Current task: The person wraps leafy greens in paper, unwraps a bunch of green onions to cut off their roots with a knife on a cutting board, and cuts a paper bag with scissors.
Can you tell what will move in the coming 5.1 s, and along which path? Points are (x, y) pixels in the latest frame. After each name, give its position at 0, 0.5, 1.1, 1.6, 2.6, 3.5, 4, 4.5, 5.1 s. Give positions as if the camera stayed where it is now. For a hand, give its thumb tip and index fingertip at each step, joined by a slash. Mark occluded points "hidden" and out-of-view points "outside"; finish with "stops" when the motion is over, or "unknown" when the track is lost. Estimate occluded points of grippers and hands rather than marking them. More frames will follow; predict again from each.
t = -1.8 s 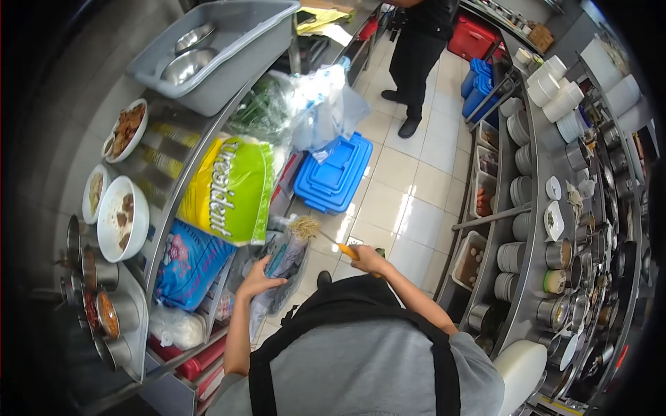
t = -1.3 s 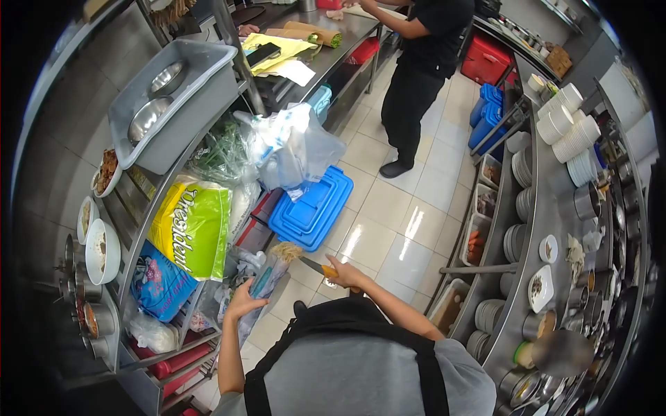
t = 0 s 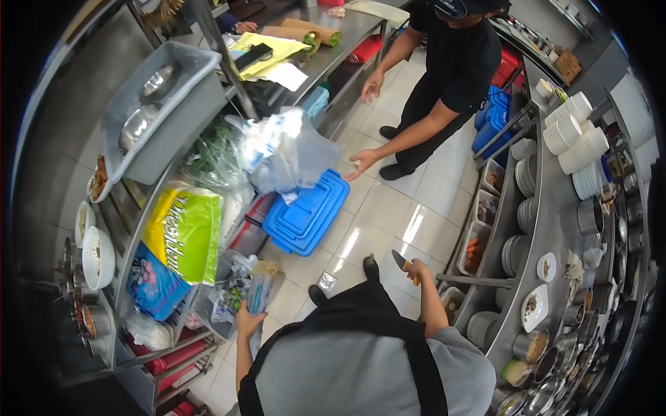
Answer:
knife with orange handle: (405, 264) (438, 284) (430, 254) (437, 256) (437, 261) (453, 243) (462, 210) (449, 202) (411, 167)
bunch of green onions: (257, 302) (291, 305) (297, 297) (300, 299) (299, 294) (319, 265) (340, 254) (342, 231) (338, 192)
printed paper wrapper: (257, 302) (291, 305) (297, 297) (300, 299) (299, 294) (319, 265) (340, 254) (342, 231) (338, 192)
left hand: (265, 315)/(250, 305) (301, 308)/(282, 302) (311, 306)/(293, 307) (315, 309)/(295, 310) (313, 304)/(294, 304) (333, 275)/(312, 275) (356, 261)/(331, 265) (356, 240)/(335, 243) (351, 199)/(331, 195)
right hand: (402, 270)/(408, 268) (434, 280)/(436, 283) (429, 258)/(430, 260) (437, 259)/(440, 264) (435, 263)/(438, 267) (457, 245)/(459, 250) (464, 213)/(465, 212) (455, 206)/(454, 205) (413, 161)/(410, 159)

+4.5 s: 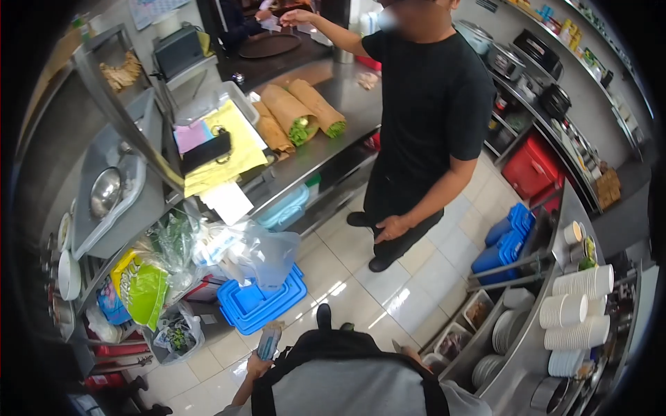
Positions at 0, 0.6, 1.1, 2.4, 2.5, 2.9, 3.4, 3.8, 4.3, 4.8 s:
knife with orange handle: (399, 347) (368, 308) (386, 233) (418, 88) stops
bunch of green onions: (266, 347) (270, 320) (331, 220) (376, 85) (378, 84) (380, 95) (389, 87) (382, 92) (382, 95) (389, 91)
printed paper wrapper: (266, 347) (270, 320) (331, 220) (374, 86) (376, 86) (378, 96) (388, 88) (382, 94) (381, 96) (388, 93)
left hand: (274, 362)/(257, 353) (278, 333)/(263, 318) (344, 228)/(334, 205) (395, 83)/(385, 73) (398, 83)/(389, 73) (399, 94)/(392, 83) (393, 82)/(394, 80) (393, 83)/(393, 83) (394, 83)/(393, 81) (398, 74)/(393, 77)
right hand: (400, 357)/(400, 354) (368, 309)/(368, 301) (392, 248)/(401, 233) (425, 91)/(420, 80) (425, 90)/(420, 80) (427, 80)/(425, 76) (403, 86)/(403, 85) (397, 85)/(399, 84) (395, 84)/(397, 84) (405, 82)/(404, 85)

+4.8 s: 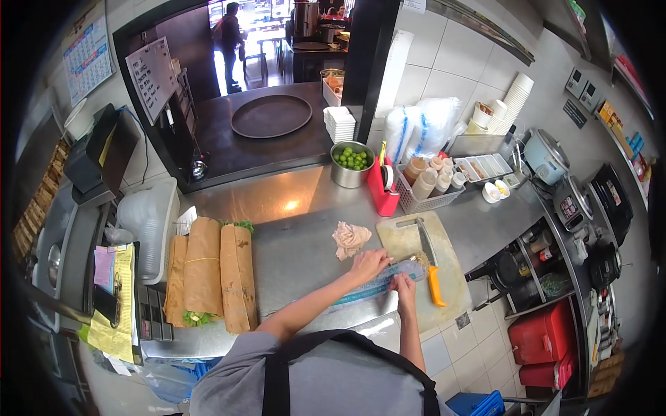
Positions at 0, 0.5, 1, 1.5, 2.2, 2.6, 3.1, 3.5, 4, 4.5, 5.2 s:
bunch of green onions: (359, 288) (349, 283) (343, 281) (340, 289) (407, 326) (425, 364) (409, 311) (369, 275) (366, 281) stops
printed paper wrapper: (356, 290) (345, 283) (339, 280) (335, 289) (399, 322) (419, 358) (401, 307) (361, 273) (363, 282) stops
peach wiping cloth: (351, 238) (351, 238) (351, 238) (351, 238) (351, 238) (351, 238) (351, 238) (351, 238) (351, 238) (351, 238) (452, 342)
left hand: (391, 261)/(381, 262) (387, 277)/(382, 255) (379, 287)/(383, 250) (364, 298)/(382, 257) (405, 334)/(443, 320) (417, 373)/(447, 375) (402, 322)/(425, 299) (383, 287)/(395, 258) (406, 332)/(409, 322) (408, 320)/(415, 310) (451, 332)/(461, 322)
right hand: (396, 275)/(392, 280) (396, 272)/(393, 271) (403, 278)/(402, 278) (420, 272)/(421, 272) (470, 341)/(468, 342) (459, 395)/(458, 392) (468, 397)/(465, 397) (464, 351)/(480, 334) (444, 296)/(451, 293) (472, 295)/(487, 293) (460, 348)/(468, 338)

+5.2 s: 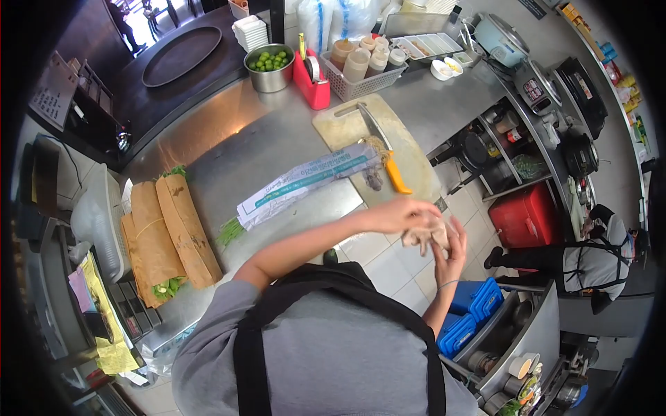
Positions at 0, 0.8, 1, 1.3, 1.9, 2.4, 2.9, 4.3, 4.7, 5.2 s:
bunch of green onions: (309, 183) (288, 148) (287, 111) (289, 93) (297, 108) (304, 141) (302, 160) (304, 165) (304, 163) (311, 160)
printed paper wrapper: (305, 185) (284, 150) (281, 114) (283, 96) (293, 110) (301, 142) (299, 159) (281, 161) (279, 158) (292, 162)
peach wiping cloth: (427, 234) (341, 210) (288, 174) (259, 167) (333, 190) (289, 197) (275, 212) stops
left hand: (420, 224)/(430, 211) (301, 156)/(304, 128) (297, 119)/(303, 90) (298, 98)/(306, 69) (304, 119)/(316, 91) (306, 152)/(316, 125) (301, 169)/(309, 145) (309, 180)/(312, 156) (328, 165)/(339, 150) (319, 151)/(326, 144)
right hand: (436, 242)/(443, 229) (345, 204)/(339, 192) (293, 163)/(283, 150) (248, 152)/(243, 130) (332, 196)/(325, 184) (287, 214)/(278, 204) (342, 175)/(346, 163) (364, 118)/(363, 114) (354, 132)/(351, 119) (357, 165)/(357, 157)

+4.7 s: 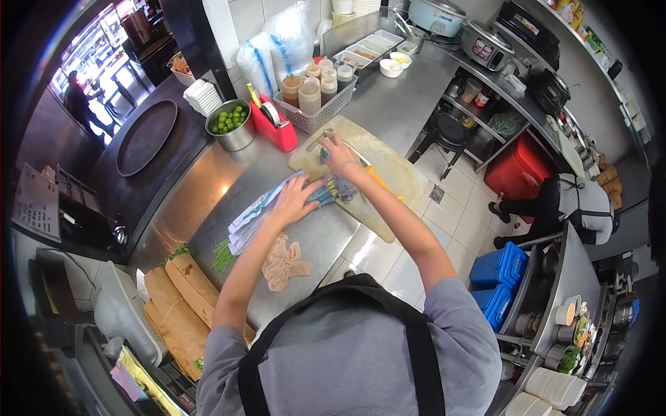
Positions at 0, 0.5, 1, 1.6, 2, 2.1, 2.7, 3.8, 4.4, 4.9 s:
printed paper wrapper: (268, 213) (282, 212) (280, 208) (272, 213) (273, 214) (272, 214) (263, 213) (263, 217) (252, 222) (252, 223)
left hand: (316, 202)/(320, 186) (303, 192)/(307, 183) (279, 187)/(280, 176) (279, 208)/(274, 208) (279, 208)/(275, 206) (278, 206)/(275, 204) (289, 215)/(295, 209) (283, 212)/(287, 208) (228, 230)/(229, 222) (262, 225)/(269, 221)
right hand: (329, 162)/(322, 151) (343, 192)/(340, 185) (354, 185)/(352, 180) (344, 187)/(343, 180) (307, 212)/(310, 205) (304, 211)/(306, 205) (318, 208)/(309, 195) (323, 201)/(307, 182) stops

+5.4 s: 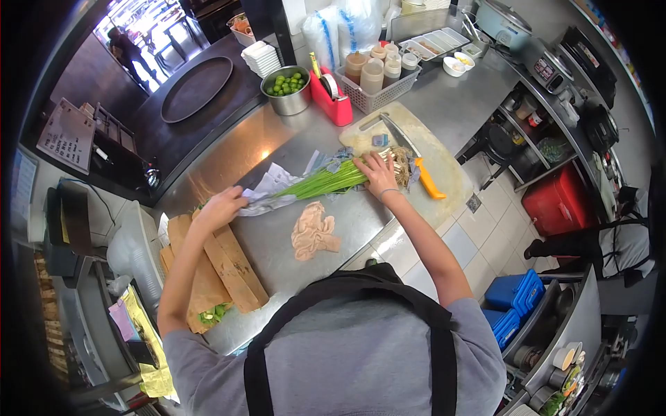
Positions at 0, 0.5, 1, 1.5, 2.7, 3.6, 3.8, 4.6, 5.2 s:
bunch of green onions: (331, 181) (327, 185) (340, 181) (335, 182) (335, 182) (342, 188) (339, 196) (340, 196) (338, 190)
printed paper wrapper: (267, 193) (201, 181) (310, 180) (282, 146) (313, 136) (324, 147) (322, 156) (334, 153) (290, 124)
left hand: (237, 208)/(242, 205) (155, 184)/(154, 179) (294, 155)/(289, 143) (266, 144)/(258, 128) (314, 135)/(312, 124) (336, 158)/(337, 142) (353, 177)/(352, 167) (337, 163)/(334, 155) (281, 125)/(270, 104)
right hand: (368, 182)/(355, 161) (369, 182)/(354, 160) (366, 189)/(358, 165) (334, 151)/(340, 141) (341, 135)/(341, 126) (367, 190)/(359, 179) (370, 201)/(362, 188) (371, 212)/(364, 196) (350, 192)/(352, 170)

